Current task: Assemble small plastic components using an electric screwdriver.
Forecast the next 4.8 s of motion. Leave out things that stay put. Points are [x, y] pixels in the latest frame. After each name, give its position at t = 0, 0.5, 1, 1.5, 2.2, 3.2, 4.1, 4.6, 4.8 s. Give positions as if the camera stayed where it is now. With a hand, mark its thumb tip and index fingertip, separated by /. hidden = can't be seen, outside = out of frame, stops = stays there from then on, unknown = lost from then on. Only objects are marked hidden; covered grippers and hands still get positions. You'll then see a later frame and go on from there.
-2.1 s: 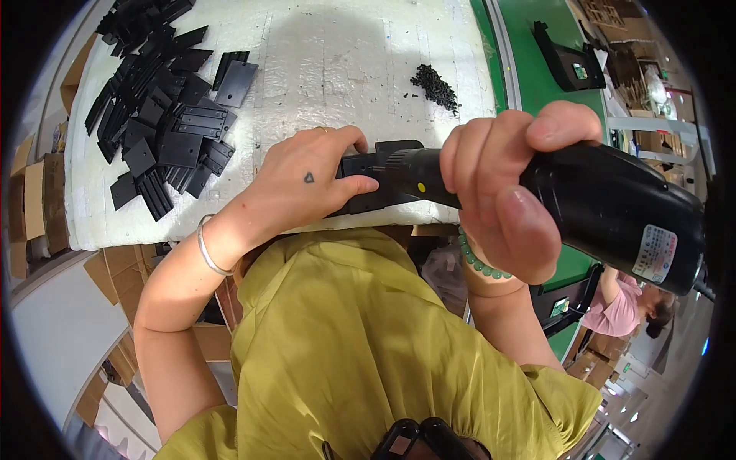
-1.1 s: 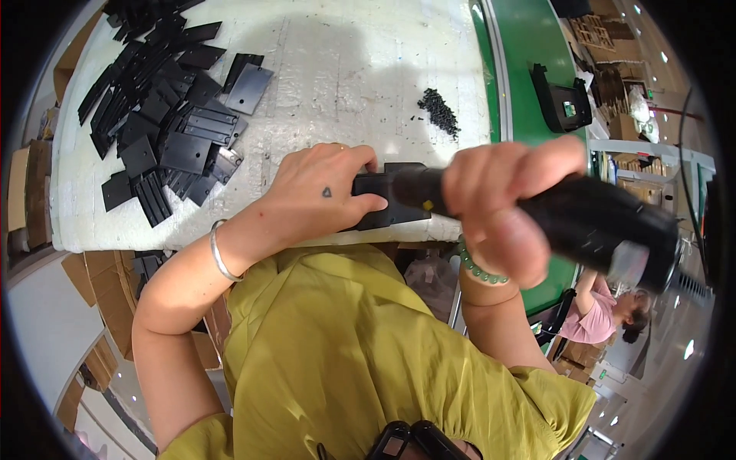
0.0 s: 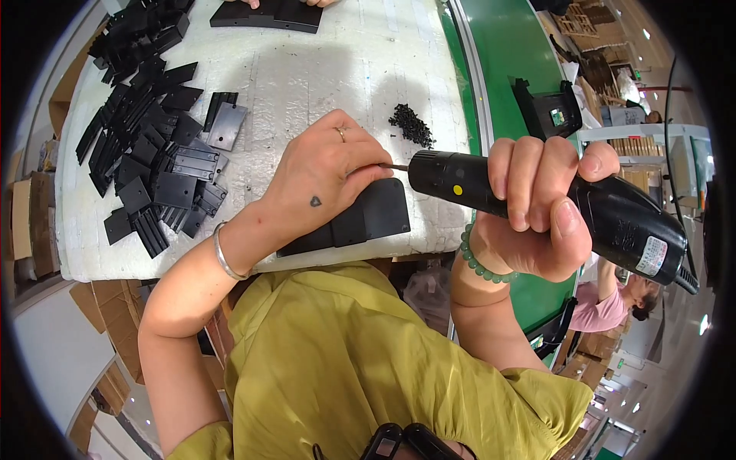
black electric screwdriver: [541, 201] [537, 216] [531, 269] [478, 288] [442, 302] [468, 230] [472, 164] [459, 172] [460, 180]
long black plastic assembly: [347, 219] [347, 219] [347, 219] [346, 213] [349, 217] [365, 222] [83, 223] [77, 238] [77, 238]
long black plastic assembly: [267, 15] [267, 15] [267, 15] [267, 15] [267, 15] [267, 15] [267, 15] [267, 15] outside
left hand: [383, 171]/[385, 161] [374, 183]/[373, 174] [372, 201]/[365, 197] [344, 218]/[331, 181] [352, 224]/[337, 188] [216, 191]/[277, 197] [70, 206]/[60, 194] [258, 25]/outside [242, 34]/outside
right hand: [568, 214]/[606, 155] [559, 243]/[599, 185] [538, 305]/[595, 262] [454, 312]/[500, 263] [391, 314]/[430, 296] [386, 276]/[399, 195] [434, 155]/[442, 123] [409, 170]/[425, 138] [408, 180]/[424, 145]

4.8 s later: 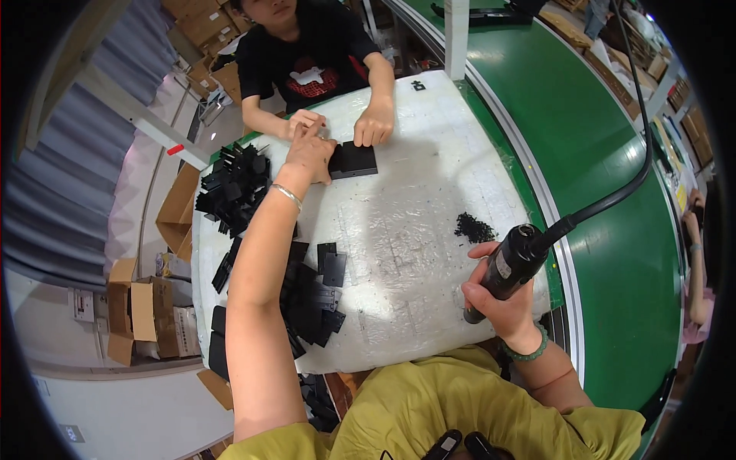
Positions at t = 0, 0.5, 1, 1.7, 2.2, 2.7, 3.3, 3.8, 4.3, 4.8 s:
black electric screwdriver: [504, 273] [579, 254] [535, 205] [564, 238] [557, 282] [531, 328] [486, 324] [461, 324] [462, 324] [550, 213]
long black plastic assembly: [339, 161] [404, 274] [431, 312] [433, 320] [433, 320] [433, 320] [419, 317] [423, 318] [426, 317] [424, 300]
left hand: [324, 181]/[331, 144] [395, 299]/[398, 249] [429, 314]/[426, 269] [458, 271]/[457, 254] [452, 282]/[448, 277] [442, 292]/[436, 292] [423, 317]/[403, 273] [437, 308]/[427, 288] [438, 308]/[431, 288] [427, 296]/[418, 272]
right hand: [463, 286]/[472, 253] [566, 248]/[574, 210] [509, 198]/[514, 171] [559, 225]/[561, 181] [571, 280]/[585, 214] [524, 349]/[557, 305] [465, 330]/[478, 280] [427, 326]/[446, 294] [414, 325]/[440, 299] [526, 201]/[534, 178]

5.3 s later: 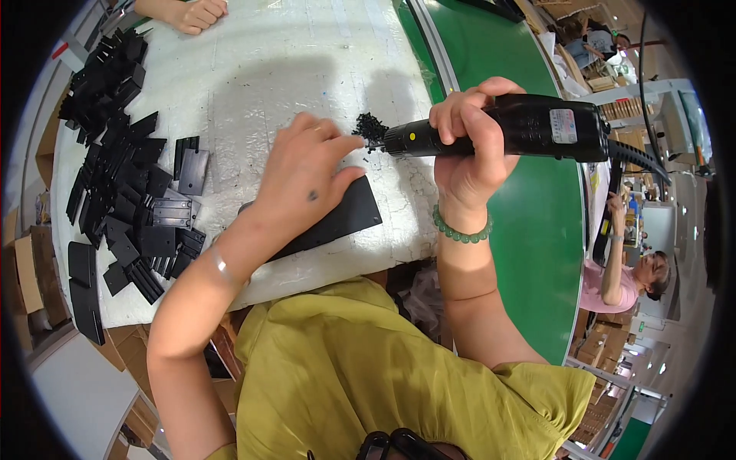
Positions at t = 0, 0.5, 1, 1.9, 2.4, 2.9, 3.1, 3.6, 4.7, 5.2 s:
black electric screwdriver: [497, 129] [538, 154] [540, 235] [397, 314] [388, 303] [393, 187] [365, 201] [398, 187] [404, 174] [492, 160]
long black plastic assembly: [316, 224] [316, 224] [316, 224] [319, 212] [326, 208] [289, 173] [266, 188] [232, 180] [147, 376] hidden
left hand: [353, 168]/[353, 146] [377, 147]/[371, 138] [374, 196]/[367, 179] [317, 223]/[295, 190] [321, 220]/[299, 193] [270, 209]/[252, 160] [236, 227]/[247, 177] [108, 242]/[149, 200] [121, 392]/[115, 399] [214, 187]/[212, 158]
right hand: [471, 108]/[488, 84] [544, 138]/[559, 104] [542, 252]/[587, 191] [345, 316]/[397, 268] [333, 301]/[380, 268] [331, 237]/[358, 151] [298, 257]/[322, 220] [312, 266]/[305, 204] [386, 158]/[386, 108] [445, 149]/[453, 109]

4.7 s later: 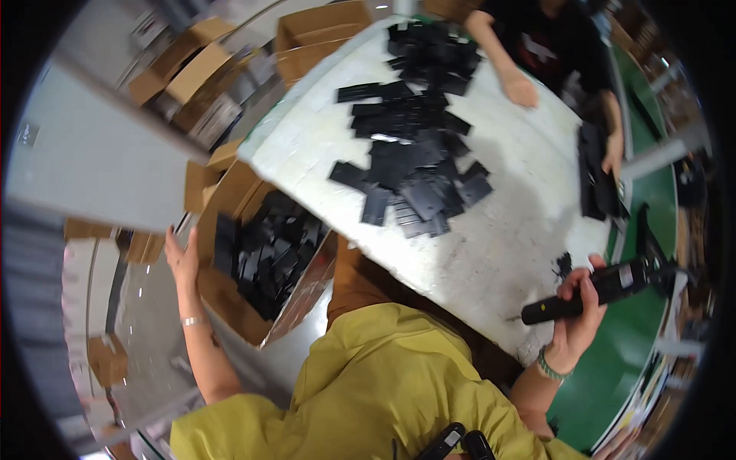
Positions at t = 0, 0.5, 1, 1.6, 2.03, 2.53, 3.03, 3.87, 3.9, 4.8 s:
black electric screwdriver: [587, 293] [613, 316] [584, 284] [596, 277] stops
long black plastic assembly: hidden [609, 189] [581, 178] [539, 214] [436, 257] [401, 148] [468, 172] [514, 203] [516, 204] [531, 210]
small black plastic clip: hidden hidden hidden hidden [452, 79] [462, 111] [478, 179] [497, 211] [498, 211] [516, 219]
thin metal pin: hidden hidden hidden hidden [399, 293] [402, 195] [446, 221] [479, 250] [480, 251] [512, 205]
left hand: [192, 226]/[175, 221] [491, 212]/[501, 196] [575, 170]/[554, 139] [520, 220]/[538, 193] [407, 270]/[431, 237] [397, 180]/[388, 137] [446, 201]/[446, 152] [442, 227]/[472, 222] [445, 229]/[475, 225] [498, 210]/[507, 205]
right hand: [581, 280]/[592, 256] [602, 297]/[613, 280] [581, 273]/[587, 273] [540, 252]/[550, 234] [448, 81]/[456, 74] [469, 135]/[467, 125] [511, 168]/[526, 135] [497, 235]/[520, 193] [498, 235]/[521, 193] [501, 242]/[531, 206]

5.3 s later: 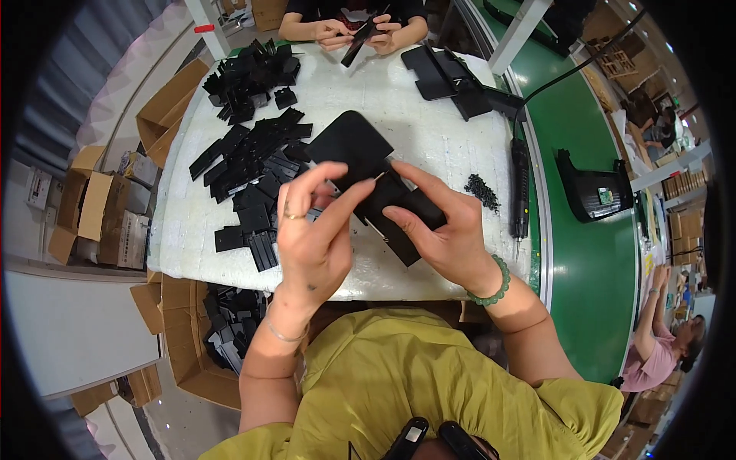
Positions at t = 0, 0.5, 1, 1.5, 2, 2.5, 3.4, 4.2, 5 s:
black electric screwdriver: [520, 187] [520, 187] [520, 187] [520, 187] [520, 187] [521, 190] [542, 166] [573, 255] [564, 240]
long black plastic assembly: [374, 184] [366, 189] [369, 190] [367, 196] [404, 255] [408, 246] [412, 253] stops
small black plastic clip: [389, 191] [385, 193] [387, 194] [381, 197] [408, 249] [416, 246] [420, 249] hidden [413, 252]
thin metal pin: [377, 178] [364, 190] [369, 190] [368, 194] [401, 257] [408, 254] [410, 255] hidden [407, 255]
thin metal pin: hidden [375, 201] [388, 202] [405, 233] [417, 256] [424, 252] [425, 254] hidden [427, 255]
ribbed black plastic plate: hidden hidden hidden hidden [337, 162] [337, 162] [337, 162] [337, 162] [358, 165]
smooth black cover plate: hidden hidden hidden hidden [341, 180] [341, 180] [341, 180] [341, 180] [356, 190]
tiny black screw: hidden hidden hidden hidden hidden hidden [474, 198] [464, 221] [455, 216]
left hand: [346, 213]/[367, 189] [364, 214]/[365, 204] [372, 216]/[380, 205] [364, 230]/[382, 207] [383, 249]/[385, 226] [410, 268]/[413, 237] [420, 269]/[437, 217] [458, 236]/[452, 226] [337, 180]/[330, 167]
right hand: [392, 212]/[399, 163] [384, 224]/[389, 173] [387, 226]/[391, 174] [388, 229]/[387, 179] [423, 256]/[404, 226] [511, 180]/[528, 170] [516, 152]/[528, 134] [556, 275]/[601, 232] [566, 247]/[604, 196]

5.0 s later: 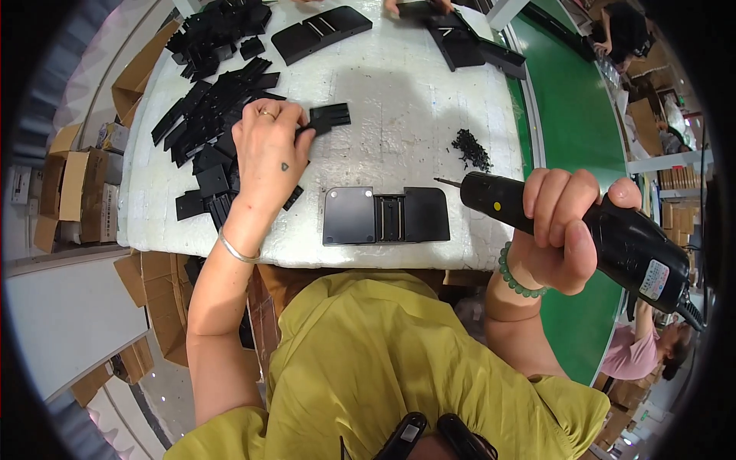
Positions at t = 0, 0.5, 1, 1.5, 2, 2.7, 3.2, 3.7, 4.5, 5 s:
black electric screwdriver: [575, 224] [577, 229] [579, 233] [575, 240] [561, 234] [493, 231] [462, 232] [544, 98] [539, 117] [592, 213]
long black plastic assembly: [386, 215] [386, 215] [386, 215] [386, 215] [388, 217] [393, 224] stops
smooth black cover plate: [326, 144] [337, 151] [381, 201] [388, 217] [387, 219] [392, 223] [391, 220] [391, 218] [398, 223] [398, 223]
tiny black screw: [438, 179] [459, 193] [462, 197] [465, 206] [442, 220] hidden hidden hidden hidden hidden
left hand: [305, 133]/[296, 118] [328, 150]/[312, 136] [375, 187]/[380, 157] [390, 208]/[394, 190] [388, 210]/[377, 176] [401, 224]/[392, 195] [402, 222]/[396, 198] [400, 204]/[396, 167] [428, 174]/[421, 156] [441, 179]/[440, 171]
right hand: [577, 234]/[629, 180] [576, 234]/[619, 183] [588, 236]/[626, 180] [588, 251]/[624, 206] [569, 242]/[610, 164] [433, 218]/[475, 175] [392, 229]/[444, 188] [513, 79]/[527, 61] [502, 104]/[520, 82] [599, 216]/[635, 169]

